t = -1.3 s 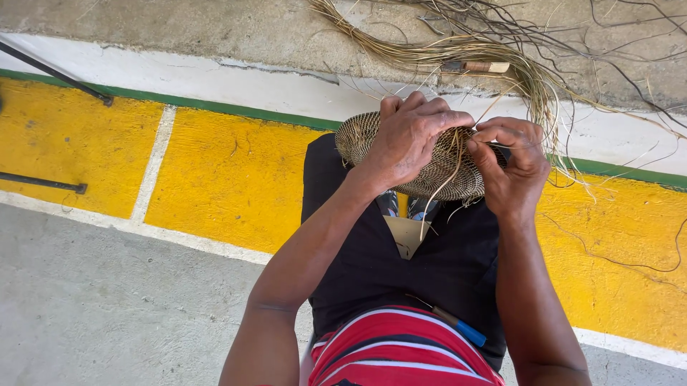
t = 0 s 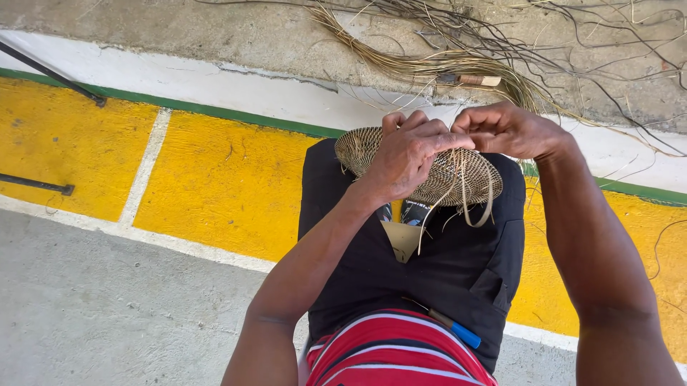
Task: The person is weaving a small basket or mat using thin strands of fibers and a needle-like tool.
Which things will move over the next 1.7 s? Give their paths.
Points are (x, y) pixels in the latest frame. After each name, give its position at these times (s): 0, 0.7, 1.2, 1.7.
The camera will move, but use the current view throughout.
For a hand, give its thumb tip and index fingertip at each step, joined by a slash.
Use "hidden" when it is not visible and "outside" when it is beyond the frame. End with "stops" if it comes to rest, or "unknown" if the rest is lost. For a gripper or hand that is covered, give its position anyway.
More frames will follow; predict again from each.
thin pale weaving fiber strand: (472, 220) (465, 142) (477, 130) (470, 136)
right hand: (469, 142)/(460, 140) (516, 65)/(508, 70) (651, 5)/outside (478, 150)/(492, 143)

